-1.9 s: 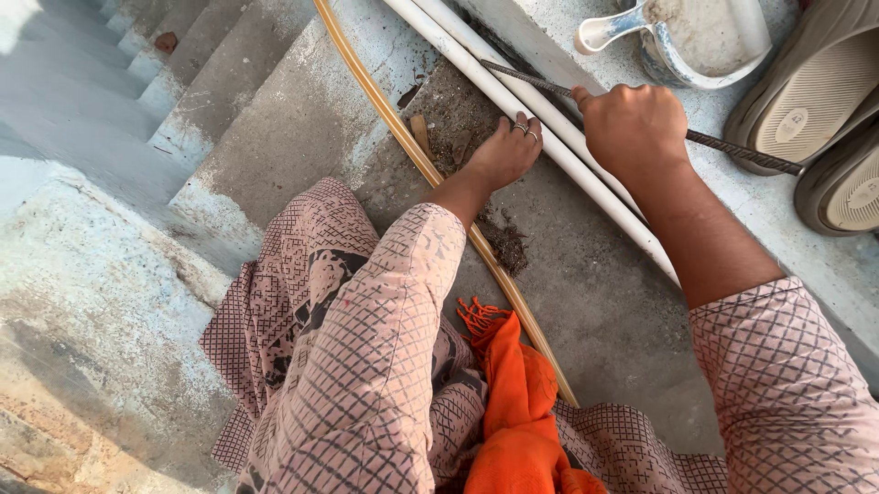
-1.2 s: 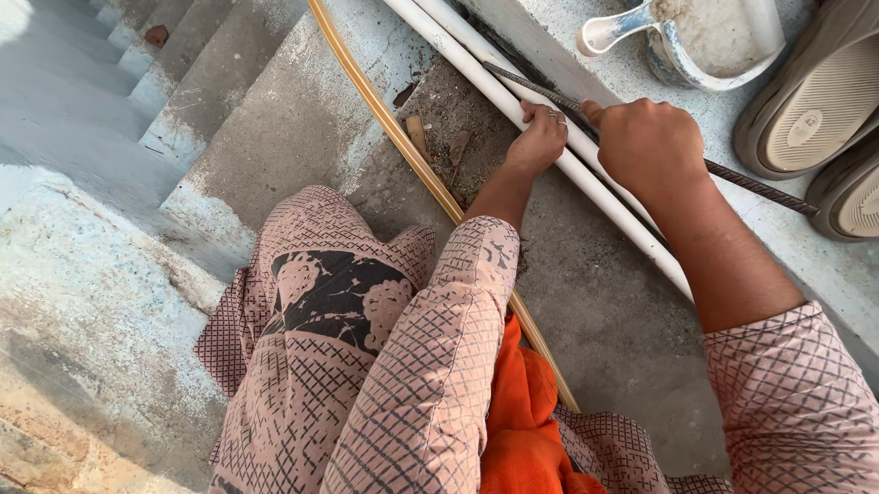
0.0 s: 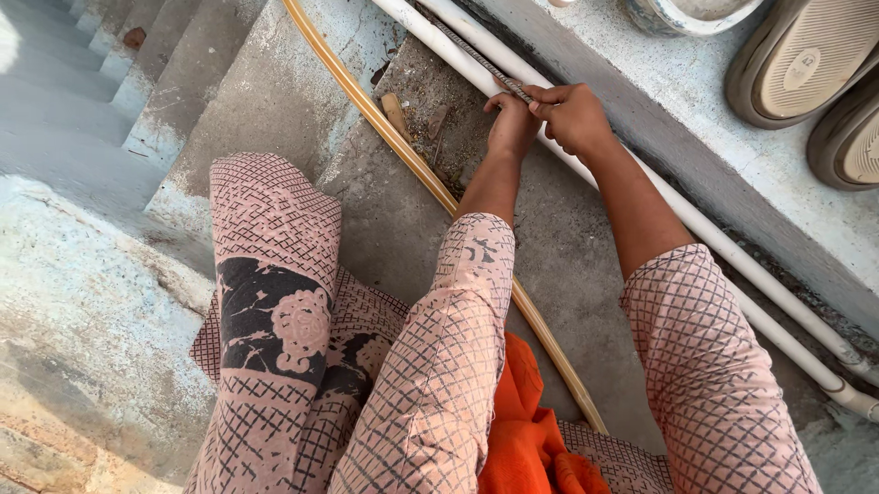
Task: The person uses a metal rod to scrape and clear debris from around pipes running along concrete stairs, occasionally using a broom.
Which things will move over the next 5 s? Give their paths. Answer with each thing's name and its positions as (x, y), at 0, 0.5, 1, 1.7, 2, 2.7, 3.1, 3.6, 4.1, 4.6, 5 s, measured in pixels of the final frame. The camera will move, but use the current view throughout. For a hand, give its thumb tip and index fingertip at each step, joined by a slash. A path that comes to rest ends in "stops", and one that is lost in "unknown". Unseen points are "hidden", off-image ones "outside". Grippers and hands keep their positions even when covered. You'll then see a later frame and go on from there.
ribbed metal rod: (536, 104) (538, 112) (558, 98) (590, 126) (562, 113) (689, 196) (636, 321) (612, 277) (563, 227) (546, 206) (529, 173)
yellow hose: (437, 188) (437, 188) (437, 188) (437, 188) (437, 188) (437, 188) (437, 188) (437, 188) (437, 188) (454, 235) (445, 228)
left hand: (524, 115)/(524, 91) (521, 116)/(517, 91) (523, 113)/(521, 87) (526, 118)/(522, 94) (522, 110)/(522, 83) (517, 126)/(527, 93) (509, 125)/(537, 80) (429, 176)/(446, 148) (406, 164)/(412, 145) (406, 155)/(426, 130) (424, 186)/(435, 168)
right hand: (535, 106)/(528, 92) (534, 109)/(521, 94) (555, 100)/(550, 86) (577, 118)/(570, 111) (535, 95)/(524, 80) (658, 185)/(651, 180) (649, 345)/(648, 316) (612, 287)/(617, 265) (571, 256)/(574, 225) (554, 236)/(552, 204) (537, 202)/(537, 167)

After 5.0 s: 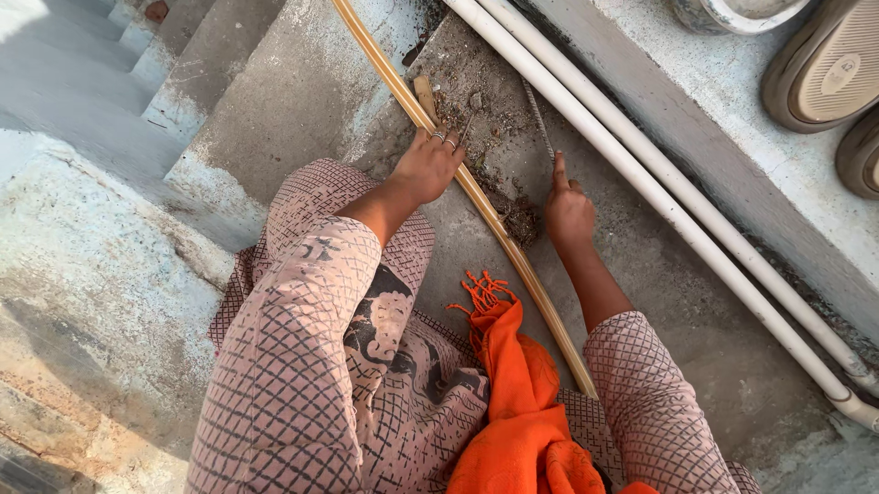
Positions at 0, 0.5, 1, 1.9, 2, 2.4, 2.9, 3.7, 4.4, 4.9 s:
ribbed metal rod: (552, 155) (550, 144) (542, 139) (552, 143) (548, 141) (534, 154) (538, 155) (537, 150) (536, 131) (544, 142)
yellow hose: (474, 192) (465, 200) (459, 203) (455, 210) stops
left hand: (446, 165)/(458, 147) (432, 167)/(448, 151) (424, 167)/(443, 152) (417, 168)/(437, 155) (414, 172)/(432, 158) (413, 171)/(436, 156) (411, 176)/(434, 161) (416, 166)/(437, 152) (418, 166)/(433, 159) (409, 171)/(430, 159)
right hand: (559, 185)/(561, 150) (564, 180)/(557, 142) (551, 167)/(550, 132) (553, 155)/(549, 151) (550, 157)/(550, 146) (537, 160)/(524, 144) (546, 161)/(530, 148) (537, 165)/(540, 151) (547, 161)/(543, 128) (549, 159)/(549, 138)

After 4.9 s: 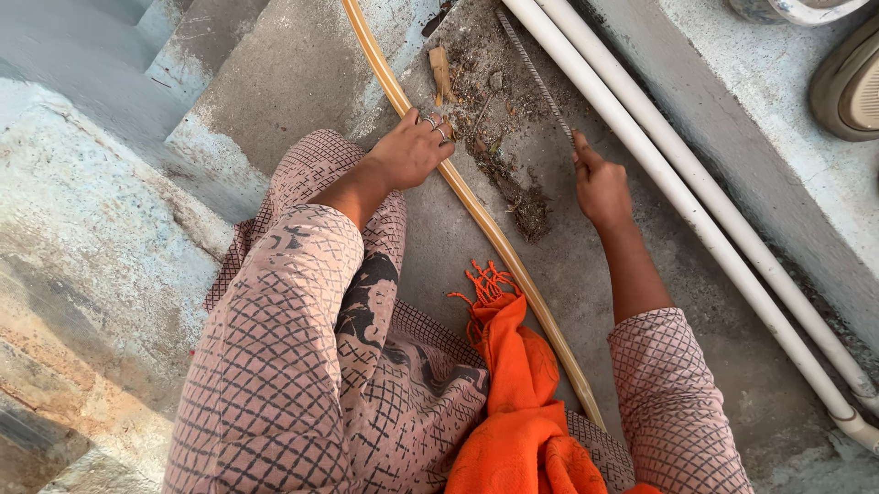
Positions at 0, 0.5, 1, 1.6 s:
ribbed metal rod: (569, 134) (572, 199) (655, 277) (602, 248)
yellow hose: (470, 202) (449, 206) (423, 209) (401, 193)
clump of dirt and debris: (529, 211) (529, 211) (539, 199) (525, 143)
left hand: (426, 155)/(449, 145) (419, 180)/(441, 162) (398, 194)/(415, 176) (396, 182)/(404, 177)
right hand: (573, 153)/(574, 131) (585, 221)/(583, 189) (663, 285)/(655, 269) (613, 259)/(606, 238)

